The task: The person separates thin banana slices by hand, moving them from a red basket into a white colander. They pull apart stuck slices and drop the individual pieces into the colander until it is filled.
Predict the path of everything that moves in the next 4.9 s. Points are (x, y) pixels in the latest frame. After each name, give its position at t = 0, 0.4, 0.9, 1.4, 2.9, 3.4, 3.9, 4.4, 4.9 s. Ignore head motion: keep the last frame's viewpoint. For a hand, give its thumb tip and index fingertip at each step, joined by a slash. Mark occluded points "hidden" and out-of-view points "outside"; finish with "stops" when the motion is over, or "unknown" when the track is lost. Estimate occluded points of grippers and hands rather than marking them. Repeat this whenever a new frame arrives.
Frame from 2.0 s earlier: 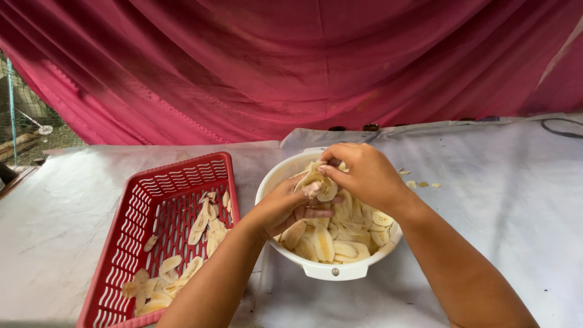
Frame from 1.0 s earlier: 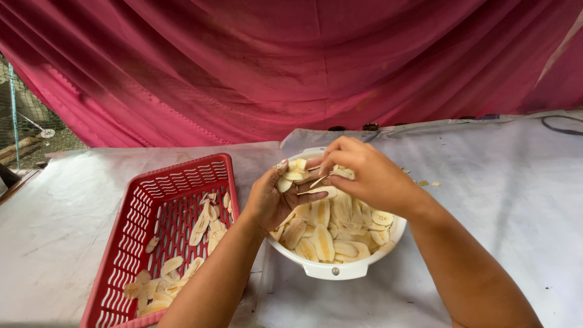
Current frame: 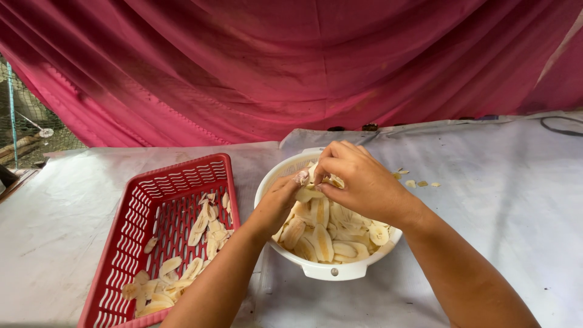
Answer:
bunch of banana slices: (309, 184) (313, 183) (298, 165) (304, 181) hidden hidden hidden hidden hidden
left hand: (303, 175)/(322, 176) (302, 173)/(314, 173) (296, 170)/(302, 161) (305, 186)/(299, 176) (187, 266)/(165, 246) (196, 306)/(188, 267) (196, 305)/(199, 275) (191, 294)/(211, 261) (179, 258)/(179, 241)
right hand: (319, 188)/(322, 184) (323, 181)/(325, 175) (349, 159)/(353, 154) (316, 190)/(306, 169) (310, 189)/(308, 181) (311, 190)/(309, 181) (313, 188)/(312, 180) (314, 186)/(313, 179) (310, 190)/(309, 182)

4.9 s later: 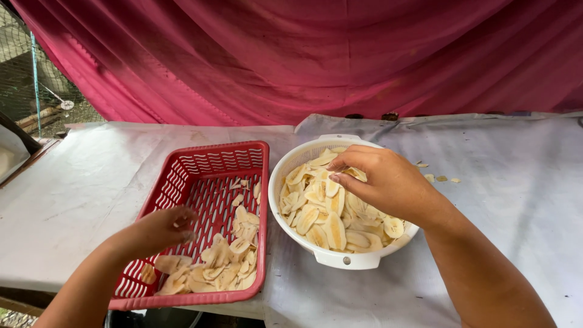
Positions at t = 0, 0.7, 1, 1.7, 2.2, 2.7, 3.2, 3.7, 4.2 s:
bunch of banana slices: (180, 273) (183, 282) (177, 259) (296, 182) (318, 170) (296, 161) (315, 167) (320, 177) (318, 180)
left hand: (196, 235)/(197, 219) (177, 295)/(185, 278) (182, 262)/(181, 256) (287, 189)/(290, 179) (302, 171)/(302, 160) (289, 151)/(293, 150) (305, 159)/(311, 157) (308, 170)/(314, 165) (315, 184)/(314, 161)
right hand: (332, 178)/(331, 169) (328, 183)/(328, 173) (331, 180)/(330, 171) (316, 175)/(303, 156) (350, 153)/(337, 141) (369, 149)/(356, 146) (338, 155)/(336, 136) (337, 160)/(326, 151) (333, 160)/(322, 151)

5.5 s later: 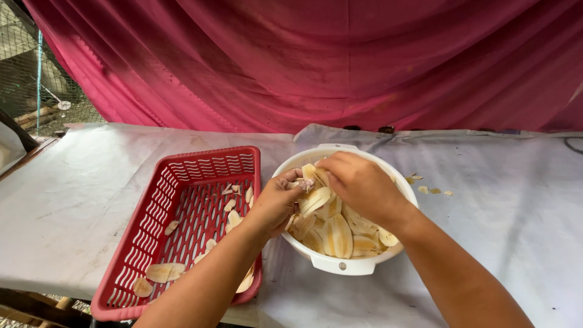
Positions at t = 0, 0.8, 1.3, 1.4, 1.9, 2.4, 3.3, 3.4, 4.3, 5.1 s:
bunch of banana slices: (312, 191) (313, 182) (312, 187) (310, 187) (322, 179) (306, 177) (310, 173) (309, 173) (307, 178) hidden
left hand: (309, 181)/(317, 175) (304, 174)/(314, 167) (298, 169)/(312, 169) (291, 167)/(308, 168) (315, 185)/(313, 174) (314, 181)/(307, 170) (308, 175)/(306, 171) (308, 176)/(306, 172) (312, 181)/(311, 176) (231, 216)/(250, 205)
right hand: (328, 174)/(319, 164) (339, 180)/(339, 175) (357, 148)/(356, 140) (362, 147)/(361, 143) (336, 170)/(328, 159) (365, 140)/(361, 134) (359, 148)/(357, 138) (364, 148)/(365, 140) (355, 151)/(350, 149) (361, 167)/(352, 163)

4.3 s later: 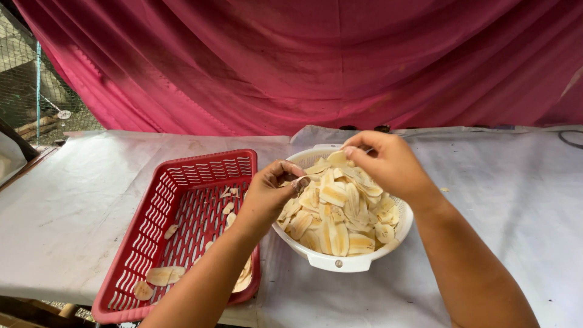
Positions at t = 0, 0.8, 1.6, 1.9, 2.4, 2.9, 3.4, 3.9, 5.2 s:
few stuck banana slices: (165, 275) hidden (176, 273) (240, 194) (326, 173) (328, 167) (298, 211) hidden hidden
left hand: (306, 183)/(305, 179) (227, 220)/(246, 208) (174, 272)/(174, 273) (243, 196)/(252, 189) (319, 179)/(311, 168) (308, 174)/(297, 172) (294, 211)/(284, 198) (270, 182)/(290, 177) (279, 213)/(283, 206)
right hand: (347, 152)/(343, 150) (352, 169)/(344, 164) (336, 179)/(333, 174) (314, 192)/(310, 184) (338, 171)/(330, 153) (348, 160)/(343, 147) (381, 181)/(381, 181) (360, 193)/(356, 189) (298, 220)/(289, 206)

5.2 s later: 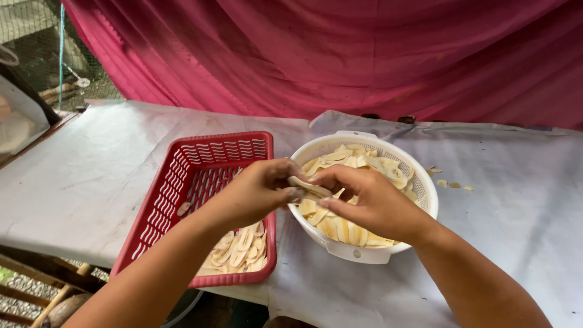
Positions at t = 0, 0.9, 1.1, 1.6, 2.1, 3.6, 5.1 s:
bunch of banana slices: (244, 241) (252, 236) (237, 204) (298, 165) (314, 171) (315, 177) (308, 168)
left hand: (301, 195)/(305, 189) (252, 247)/(258, 235) (236, 202)/(242, 197) (296, 162)/(301, 149) (311, 172)/(321, 152) (305, 154)/(324, 160) (313, 162)/(315, 145)
right hand: (322, 205)/(313, 189) (363, 158)/(358, 151) (364, 160)/(361, 154) (319, 157)/(317, 139) (332, 160)/(327, 150) (335, 163)/(326, 156) (339, 163)/(332, 155)

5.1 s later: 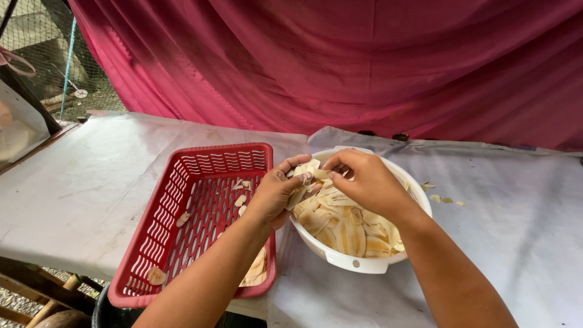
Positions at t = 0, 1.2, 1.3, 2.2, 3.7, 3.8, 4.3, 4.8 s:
bunch of banana slices: (304, 179) (308, 185) (310, 187) (313, 192) (304, 179) (305, 178) (315, 189) (309, 184)
left hand: (308, 175)/(310, 159) (311, 178)/(314, 173) (314, 180)/(318, 175) (309, 201)/(320, 164) (299, 189)/(301, 149) (299, 189)/(302, 149) (309, 198)/(318, 156) (304, 190)/(309, 147)
right hand: (333, 176)/(326, 169) (333, 183)/(335, 172) (331, 182)/(329, 171) (323, 182)/(318, 171) (342, 172)/(345, 178) (339, 185)/(342, 184) (334, 170)/(330, 162) (325, 174)/(321, 160)

